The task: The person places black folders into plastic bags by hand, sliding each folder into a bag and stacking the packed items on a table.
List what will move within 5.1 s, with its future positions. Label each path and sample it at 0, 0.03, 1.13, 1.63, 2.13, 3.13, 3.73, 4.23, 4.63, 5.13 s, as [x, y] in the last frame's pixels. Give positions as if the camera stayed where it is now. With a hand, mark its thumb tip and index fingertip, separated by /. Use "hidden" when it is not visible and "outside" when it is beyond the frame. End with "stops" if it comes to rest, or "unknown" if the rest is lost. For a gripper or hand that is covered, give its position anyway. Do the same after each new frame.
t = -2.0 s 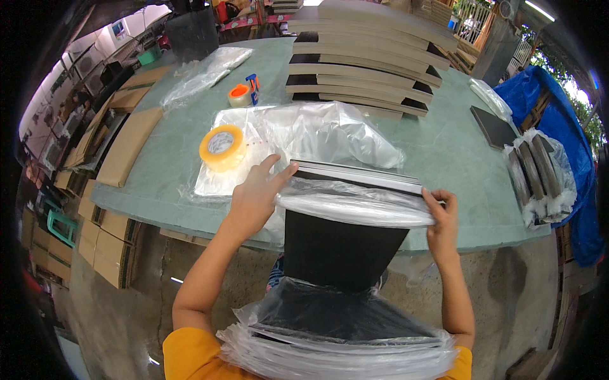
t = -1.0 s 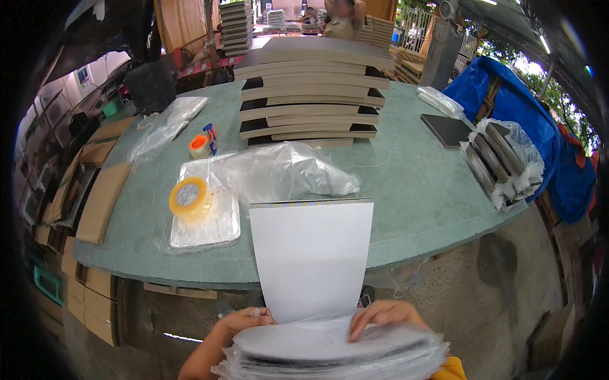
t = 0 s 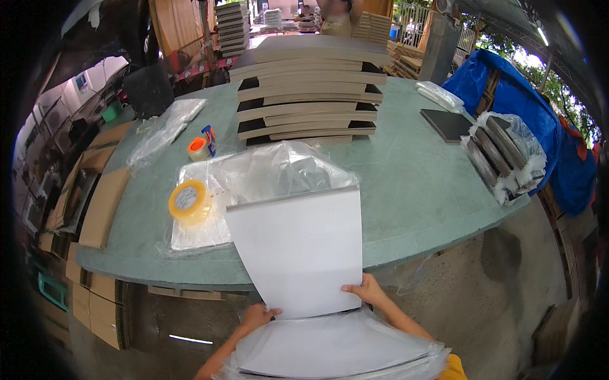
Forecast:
clear plastic bag: hidden hidden hidden [316, 295] [314, 272] [309, 250] [312, 247] [320, 244] [317, 254] [337, 282]
left hand: [280, 313]/[270, 311] [281, 313]/[272, 311] [277, 321]/[273, 313] [332, 279]/[336, 271] [299, 246]/[293, 244] [329, 265]/[319, 266] [318, 252]/[315, 245] [307, 246]/[306, 236] [248, 232]/[243, 231] [315, 258]/[323, 256]
right hand: [342, 290]/[346, 287] [343, 291]/[347, 288] [347, 308]/[338, 316] [316, 305]/[319, 299] [348, 278]/[344, 261] [350, 252]/[349, 260] [334, 245]/[333, 247] [361, 246]/[365, 248] [369, 240]/[364, 246] [345, 276]/[335, 274]

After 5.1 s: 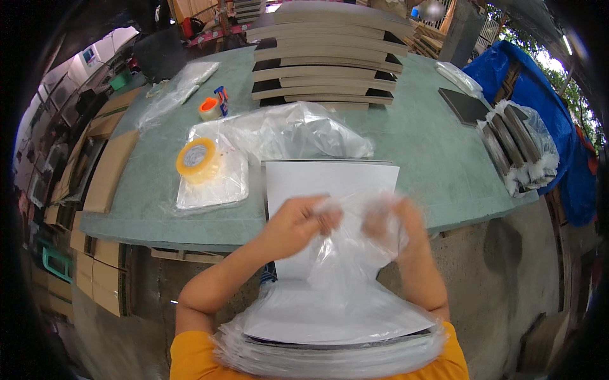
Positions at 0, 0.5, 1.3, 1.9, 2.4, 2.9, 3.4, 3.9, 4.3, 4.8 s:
black and white folder: [328, 218] [328, 218] [315, 225] [334, 284] [332, 313] [326, 299] [328, 317] [323, 307] [336, 308] [333, 311]
clear plastic bag: [350, 242] [352, 253] [314, 183] [339, 283] [332, 311] [329, 299] [328, 317] [323, 308] [336, 308] [333, 311]
clear plastic bag: hidden hidden hidden hidden hidden hidden hidden [307, 131] [306, 134] [280, 84]
left hand: [331, 214]/[338, 213] [296, 287]/[301, 278] [243, 181]/[256, 155] [270, 286]/[274, 282] [272, 275]/[273, 280] [278, 283]/[274, 279] [296, 296]/[303, 293] [283, 125]/[276, 122] [311, 110]/[315, 101] [276, 139]/[277, 134]
right hand: [359, 237]/[348, 235] [383, 267]/[374, 253] [408, 187]/[398, 165] [367, 276]/[367, 272] [367, 280]/[365, 274] [366, 274]/[370, 273] [346, 297]/[337, 292] [348, 330]/[315, 318] [334, 301]/[320, 293] [333, 292]/[324, 289]

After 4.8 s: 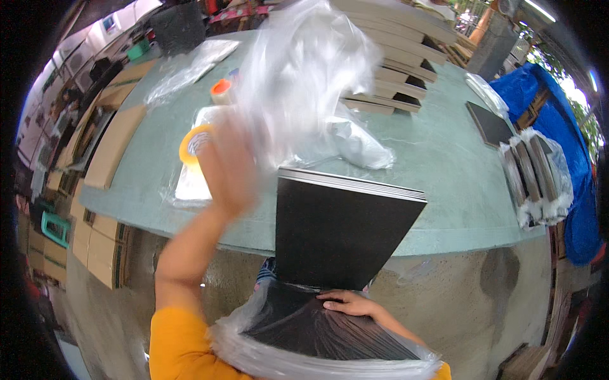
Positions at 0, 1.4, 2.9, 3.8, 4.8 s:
black and white folder: [325, 326] [323, 357] [323, 357] [323, 357] hidden
black and white folder: [341, 230] [341, 230] [341, 230] [329, 297] [324, 325]
clear plastic bag: [325, 326] [323, 357] [323, 357] [323, 357] hidden
clear plastic bag: [300, 81] [321, 234] [365, 241] [329, 297] [324, 325]
left hand: [288, 146]/[289, 139] [240, 187]/[231, 178] [264, 257]/[261, 251] [254, 279]/[270, 269] [257, 152]/[254, 147]
right hand: [328, 304]/[320, 298] [391, 250]/[384, 255] [430, 226]/[431, 209] [392, 297]/[385, 289] [350, 323]/[330, 310]

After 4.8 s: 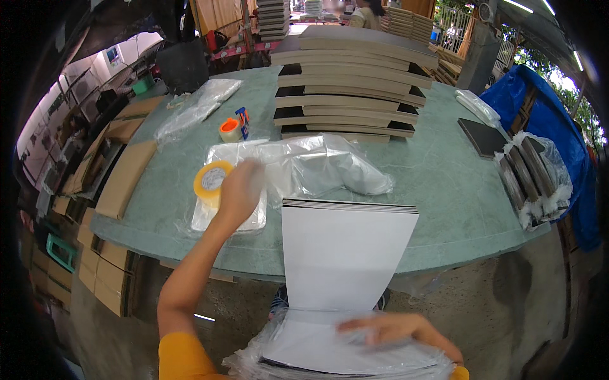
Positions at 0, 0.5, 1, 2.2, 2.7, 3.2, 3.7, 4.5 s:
clear plastic bag: [325, 167] [331, 169] [336, 163] [331, 285] [340, 299] [330, 272] [329, 263] [363, 270]
left hand: [269, 185]/[266, 182] [329, 164]/[333, 159] [339, 173]/[344, 165] [333, 302]/[323, 296] [328, 278]/[332, 276] [324, 226]/[318, 210] [307, 220]/[305, 214] [252, 250]/[250, 255]
right hand: [363, 337]/[343, 328] [347, 341]/[331, 330] [344, 327]/[328, 320] [378, 306]/[367, 292] [364, 293]/[364, 276] [356, 296]/[353, 278] [372, 263]/[371, 254] [411, 242]/[398, 242]

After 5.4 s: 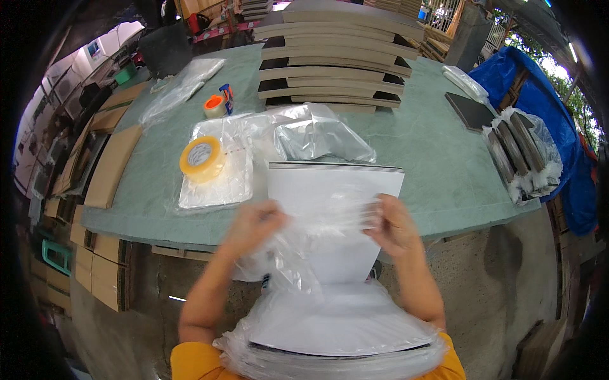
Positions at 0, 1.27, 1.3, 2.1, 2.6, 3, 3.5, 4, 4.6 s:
black and white folder: [330, 220] [330, 220] [330, 220] [335, 255] [332, 322] [331, 327] [340, 317] stops
clear plastic bag: [309, 237] [318, 259] [319, 258] [326, 255] [332, 322] [331, 327] [340, 318] stops
clear plastic bag: hidden hidden hidden hidden [244, 286] [255, 304] [316, 249] [316, 250] [342, 262]
left hand: [271, 215]/[270, 216] [273, 280]/[269, 276] [276, 287]/[272, 282] [250, 248]/[263, 223] [256, 264]/[256, 258] [307, 295]/[309, 289] [330, 220]/[331, 210] [323, 216]/[322, 209] [295, 194]/[282, 198]
right hand: [379, 206]/[376, 215] [385, 271]/[385, 260] [390, 248]/[390, 238] [412, 251]/[404, 232] [400, 266]/[393, 268] [347, 301]/[345, 292] [345, 257]/[343, 246] [353, 237]/[353, 235] [372, 217]/[374, 225]

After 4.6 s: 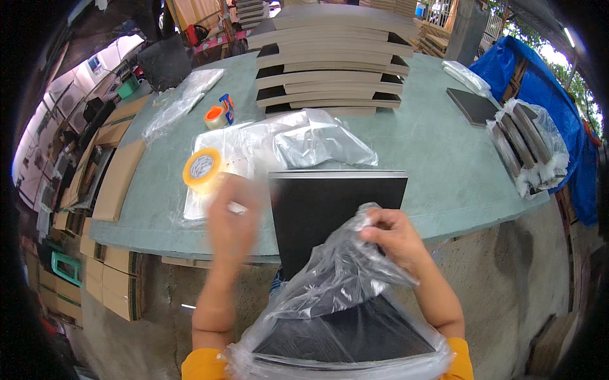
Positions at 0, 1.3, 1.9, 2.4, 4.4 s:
clear plastic bag: [338, 271] [379, 240] [367, 239] [313, 212] [383, 266]
left hand: [284, 207]/[272, 211] [356, 227]/[358, 228] [311, 286]/[306, 274] [248, 209]/[248, 194] [282, 271]/[293, 265]
right hand: [366, 224]/[369, 231] [395, 226]/[387, 217] [401, 261]/[397, 245] [417, 210]/[410, 188] [422, 272]/[420, 257]

